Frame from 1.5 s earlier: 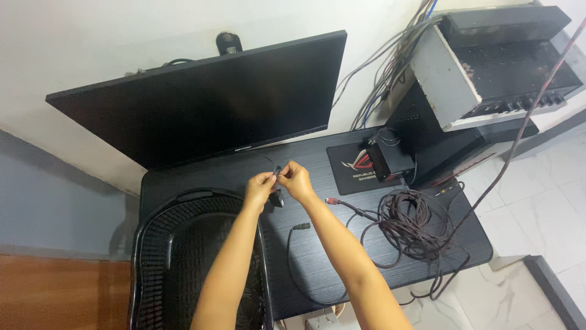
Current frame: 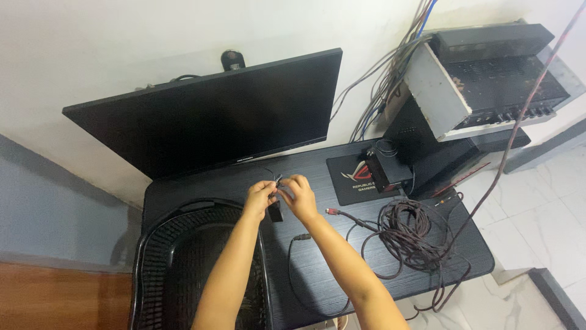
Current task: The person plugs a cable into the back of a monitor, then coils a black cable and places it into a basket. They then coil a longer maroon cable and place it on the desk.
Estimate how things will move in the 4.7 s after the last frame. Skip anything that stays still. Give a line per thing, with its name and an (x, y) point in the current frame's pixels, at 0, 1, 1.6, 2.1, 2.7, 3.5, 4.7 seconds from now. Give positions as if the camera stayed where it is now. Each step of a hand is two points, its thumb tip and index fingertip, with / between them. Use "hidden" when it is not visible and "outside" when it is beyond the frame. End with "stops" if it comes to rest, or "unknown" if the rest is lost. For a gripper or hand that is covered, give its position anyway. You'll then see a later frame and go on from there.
black power adapter with thin cord: (275, 210) (273, 214) (277, 201) (288, 184) (277, 170) (265, 171) (262, 163)
left hand: (273, 183)/(276, 185) (275, 187)/(278, 188) (268, 180)/(271, 181) (257, 174)/(259, 177) (251, 173)/(246, 174) (240, 171)/(232, 158) (228, 192)/(230, 182)
right hand: (280, 191)/(283, 182) (278, 196)/(281, 188) (291, 188)/(291, 193) (296, 175)/(290, 178) (278, 170)/(285, 159) (265, 171)/(276, 158) (268, 191)/(275, 181)

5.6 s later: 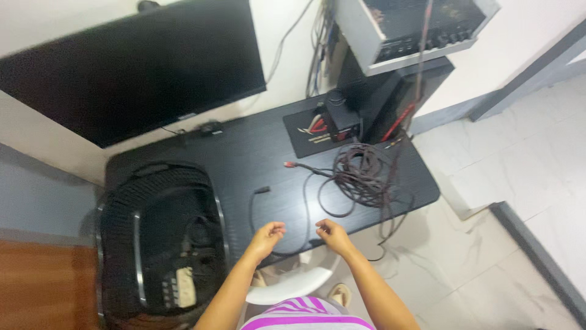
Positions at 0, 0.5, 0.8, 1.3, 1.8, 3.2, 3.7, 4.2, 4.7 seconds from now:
black power cable: (261, 240) (261, 240) (277, 256) (278, 254) (260, 214) (286, 185) (273, 203) (261, 180) (228, 144)
long maroon cable: (362, 176) (362, 176) (362, 176) (362, 176) (351, 178) (350, 175) (360, 166) (352, 176) (345, 168)
left hand: (282, 233)/(284, 224) (310, 244)/(310, 234) (309, 251)/(300, 236) (301, 237)/(299, 229) (263, 212)/(256, 207) (303, 187)/(302, 180) (278, 213)/(280, 206) (268, 178)/(274, 168) (240, 146)/(244, 139)
right hand: (317, 229)/(318, 223) (348, 229)/(347, 223) (340, 227)/(339, 221) (344, 212)/(343, 204) (349, 196)/(346, 178) (375, 211)/(376, 206) (408, 169)/(405, 164) (388, 185)/(394, 180) (345, 192)/(348, 173)

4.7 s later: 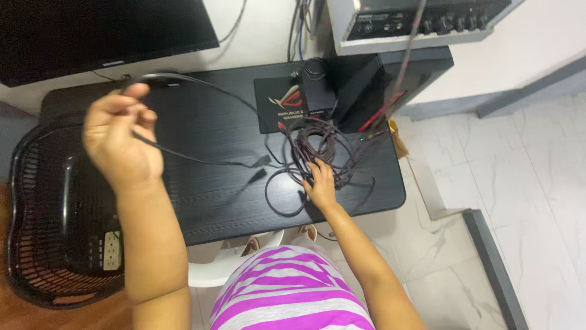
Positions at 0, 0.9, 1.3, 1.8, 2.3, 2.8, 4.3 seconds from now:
black power cable: (179, 101) (245, 159) (251, 163) (248, 183) (232, 178) (214, 179) (209, 197)
long maroon cable: (314, 156) (320, 168) stops
left hand: (138, 110)/(135, 103) (244, 165)/(230, 140) (243, 154)/(247, 151) (240, 156)/(219, 130) (237, 201)/(242, 198) (167, 218)/(174, 218) (154, 217)/(193, 201)
right hand: (303, 182)/(310, 163) (281, 120)/(272, 127) (275, 149)/(271, 143) (251, 195)/(248, 199) (248, 171)/(250, 162) (300, 133)/(300, 131) (241, 172)/(237, 173)

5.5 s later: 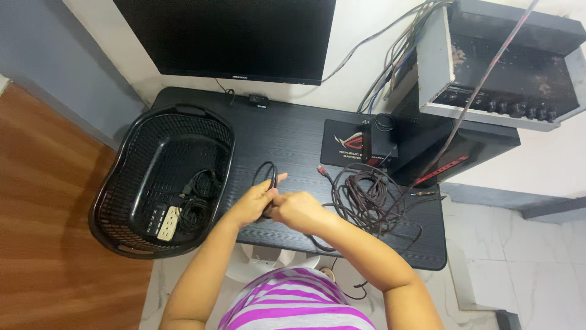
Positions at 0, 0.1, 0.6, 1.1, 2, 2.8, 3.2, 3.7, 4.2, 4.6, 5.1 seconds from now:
black power cable: (267, 183) (268, 191) (278, 194) (252, 168) (274, 215) (295, 201) (300, 189) (297, 184) (295, 189) (295, 182) (297, 181)
left hand: (276, 190)/(285, 176) (277, 191)/(287, 183) (249, 183)/(277, 182) (222, 159)/(245, 146) (279, 186)/(286, 201) (270, 175)/(291, 200) (279, 165)/(290, 184) (284, 160)/(287, 169) (283, 163)/(287, 164) (284, 165)/(283, 157) (292, 167)/(284, 158)
right hand: (276, 219)/(272, 215) (276, 220)/(276, 209) (301, 173)/(297, 167) (304, 199)/(298, 182) (286, 215)/(278, 206) (317, 160)/(310, 160) (322, 175)/(311, 165) (317, 177)/(311, 175) (318, 179)/(315, 179) (318, 177)/(312, 170) (314, 172)/(313, 172)

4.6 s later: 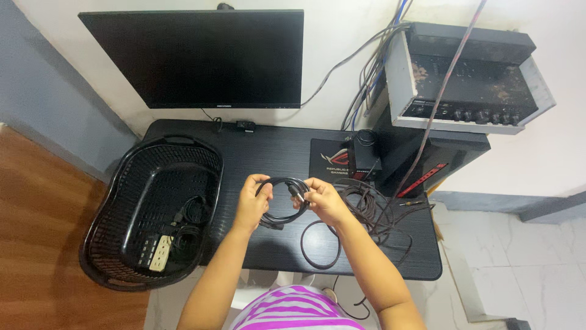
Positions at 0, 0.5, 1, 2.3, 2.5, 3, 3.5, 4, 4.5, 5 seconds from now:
black power cable: (282, 201) (285, 199) (287, 201) (196, 211) (197, 207) (197, 198) (203, 211) (165, 204) (168, 211) (176, 216)
left hand: (271, 186)/(269, 178) (278, 187)/(270, 179) (279, 186)/(278, 183) (185, 216)/(183, 208) (186, 211)/(183, 204) (194, 200)/(193, 193) (197, 212)/(195, 205) (166, 205)/(161, 201) (161, 213)/(151, 211) (174, 226)/(161, 222)
right hand: (304, 194)/(298, 188) (301, 189)/(300, 190) (303, 184)/(300, 169) (222, 214)/(225, 201) (221, 201)/(224, 195) (224, 209)/(223, 201) (224, 207)/(221, 201) (223, 209)/(221, 203) (219, 212)/(215, 207) (218, 212)/(215, 207)

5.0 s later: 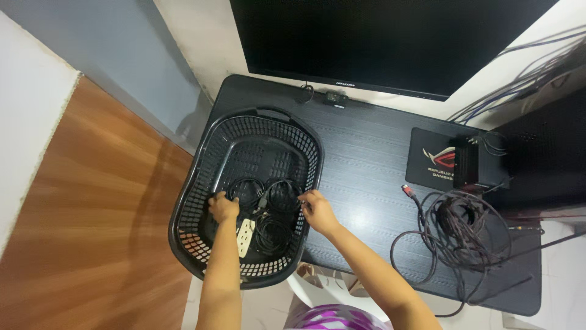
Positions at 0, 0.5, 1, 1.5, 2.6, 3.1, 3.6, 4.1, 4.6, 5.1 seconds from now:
long maroon cable: (455, 229) (455, 229) (455, 229) (451, 230) (445, 226) (441, 226) (455, 228) stops
small gold-tipped audio plug adapter: (521, 228) (521, 228) (521, 228) (521, 228) (501, 230) (489, 225) (467, 239) (282, 221) (229, 231) hidden
left hand: (237, 200)/(223, 193) (292, 200)/(291, 191) (366, 249)/(369, 239) (416, 258)/(404, 234) (440, 246)/(427, 227) (437, 249)/(424, 230) (452, 247)/(450, 234) (279, 231)/(273, 222) (236, 234)/(235, 232) (245, 224)/(242, 219)
right hand: (303, 205)/(300, 199) (315, 211)/(312, 206) (409, 251)/(409, 245) (440, 255)/(452, 243) (494, 233)/(487, 222) (480, 224)/(476, 223) (476, 233)/(476, 229) (352, 238)/(348, 231) (315, 238)/(312, 232) (326, 240)/(325, 235)

